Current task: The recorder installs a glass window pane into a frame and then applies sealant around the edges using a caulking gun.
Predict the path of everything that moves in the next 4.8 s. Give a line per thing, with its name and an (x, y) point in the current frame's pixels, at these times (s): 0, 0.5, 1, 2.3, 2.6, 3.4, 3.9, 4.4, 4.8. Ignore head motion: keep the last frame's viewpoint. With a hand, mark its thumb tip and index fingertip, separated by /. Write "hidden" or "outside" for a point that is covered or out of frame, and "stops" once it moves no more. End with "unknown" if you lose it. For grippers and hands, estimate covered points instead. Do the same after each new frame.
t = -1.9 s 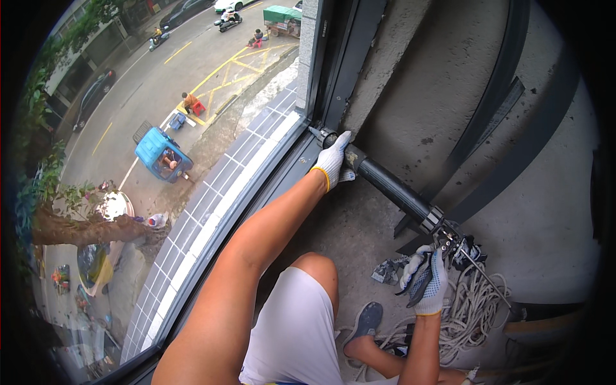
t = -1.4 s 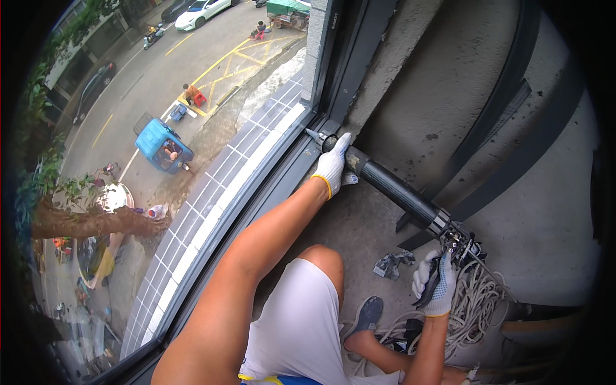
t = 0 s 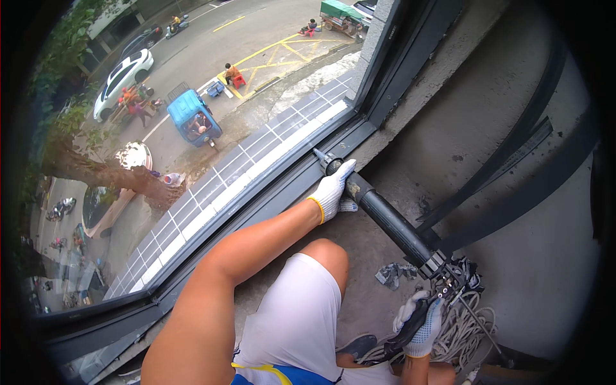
black caulking gun: (406, 239) (395, 251) (395, 259) (376, 271) (373, 275) (363, 272) (354, 291) (330, 312) (305, 333)
left hand: (355, 161)/(354, 175) (340, 171)/(341, 184) (333, 176)/(333, 189) (298, 196)/(302, 205) (293, 200)/(298, 207) (278, 208)/(283, 209) (271, 214)/(281, 216) (248, 235)/(262, 233) (233, 253)/(250, 251)
right hand: (442, 298)/(416, 297) (437, 314)/(408, 300) (433, 320)/(405, 304) (422, 326)/(393, 309) (416, 332)/(389, 317) (406, 330)/(385, 313) (386, 356)/(362, 345) (369, 369)/(345, 361) outside/(320, 382)

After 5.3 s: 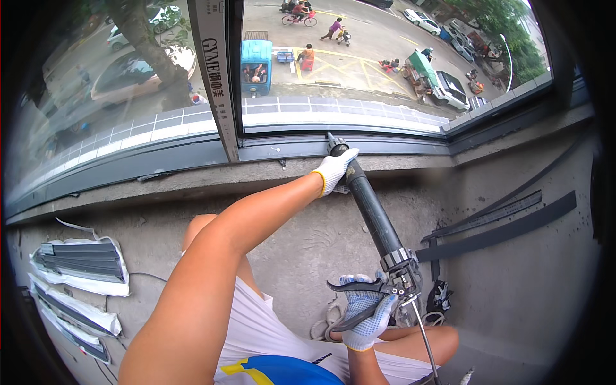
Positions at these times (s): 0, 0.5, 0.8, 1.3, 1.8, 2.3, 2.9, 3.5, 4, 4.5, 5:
black caulking gun: (384, 234) (370, 239) (357, 242) (339, 247) (325, 249) (322, 250) (324, 242) (332, 237) (329, 239) (331, 242) (323, 248)
left hand: (358, 149)/(354, 163) (345, 152)/(341, 166) (329, 152)/(325, 167) (307, 154)/(303, 166) (289, 154)/(287, 165) (284, 155)/(284, 168) (274, 153)/(275, 162) (269, 155)/(272, 160) (267, 157)/(269, 160) (271, 155)/(268, 161) (269, 156)/(259, 165)
right hand: (397, 295)/(379, 273) (383, 301)/(362, 286) (371, 306)/(345, 293) (356, 311)/(329, 302) (346, 314)/(318, 306) (341, 315)/(320, 293) (353, 301)/(330, 289) (370, 283)/(345, 274) (371, 287)/(357, 300) (376, 292)/(357, 314) (334, 304)/(325, 285)

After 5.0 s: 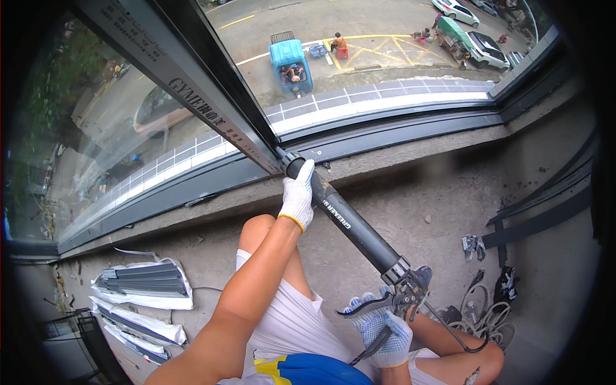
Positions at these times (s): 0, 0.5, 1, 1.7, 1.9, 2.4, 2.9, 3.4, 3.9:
black caulking gun: (378, 252) (377, 255) (377, 255) (378, 259) (377, 260) (379, 261) (382, 264) (385, 267) (387, 269)
right hand: (389, 313)/(381, 292) (404, 304)/(383, 295) (404, 305)/(382, 298) (406, 311)/(380, 310) (410, 313)/(381, 312) (411, 315)/(385, 304) (415, 319)/(385, 315) (418, 326)/(387, 324) (421, 327)/(390, 313)

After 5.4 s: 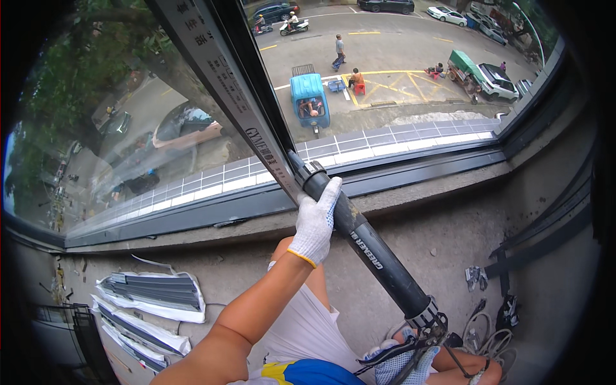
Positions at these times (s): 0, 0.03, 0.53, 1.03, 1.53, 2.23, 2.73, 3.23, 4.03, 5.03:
black caulking gun: (402, 289) (402, 289) (407, 289) (413, 290) (419, 292) (426, 283) (436, 259) (458, 234) (397, 242) (351, 251)
left hand: (336, 179)/(325, 188) (336, 178)/(325, 188) (336, 174)/(326, 182) (336, 166)/(325, 173) (337, 159)/(325, 167) (340, 152)/(330, 160) (335, 149)/(342, 147) (409, 172)/(414, 154) (330, 235)/(332, 237) (338, 238)/(331, 240)
right hand: (442, 348)/(405, 335) (443, 348)/(406, 331) (447, 352)/(409, 344) (452, 356)/(412, 351) (455, 358)/(413, 359) (463, 343)/(434, 362) (491, 319)/(460, 345) (502, 289)/(472, 287) (430, 247)/(435, 256) (456, 208)/(457, 201)

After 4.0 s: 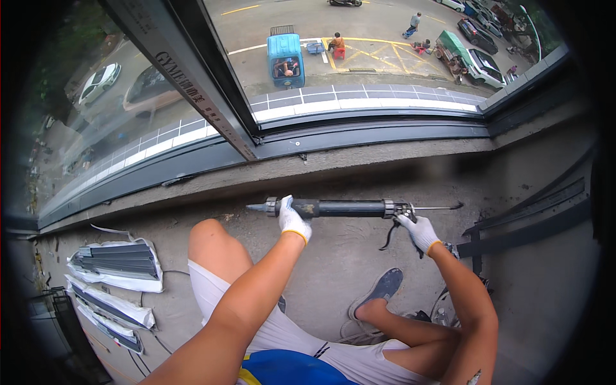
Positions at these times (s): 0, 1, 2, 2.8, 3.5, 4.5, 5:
black caulking gun: (364, 208) (312, 214) (323, 213) stops
wide dark gray metal trim strip: (539, 242) (539, 242) (586, 217) hidden (505, 144) (450, 123) (435, 127)
left hand: (288, 195)/(291, 197) (297, 198)/(289, 201) (457, 164)/(452, 160) (551, 181)/(555, 150) (403, 158)/(423, 135) (370, 135)/(391, 124) (362, 139)/(383, 129)
right hand: (400, 217)/(406, 227) (433, 176)/(434, 169) (560, 234)/(562, 204) unknown

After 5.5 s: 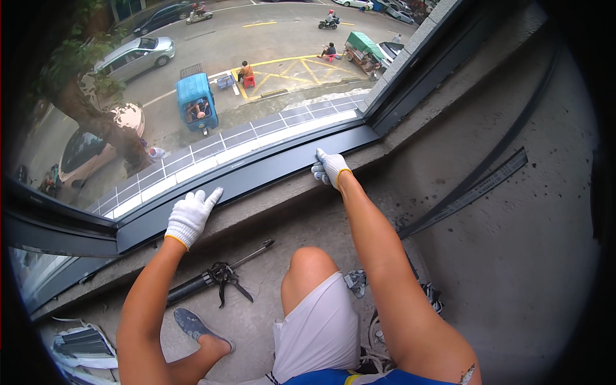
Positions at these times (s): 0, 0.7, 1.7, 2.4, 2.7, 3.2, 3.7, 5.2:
wide dark gray metal trim strip: (255, 176) (253, 178) (243, 180) (208, 201) (191, 203) (206, 200) (267, 168) (208, 196)
left hand: (201, 209)/(218, 189) (206, 216)/(210, 194) (208, 211)/(210, 192) (211, 209)/(205, 199) (212, 212)/(205, 200) (209, 206)/(205, 200) (200, 211)/(192, 207) (202, 202)/(196, 202)
right hand: (317, 149)/(315, 162) (315, 151)/(316, 167) (307, 142)/(315, 160) (156, 200)/(177, 207) (109, 271)/(123, 262) (150, 199)/(172, 205) (400, 109)/(392, 124) (218, 184)/(222, 190)

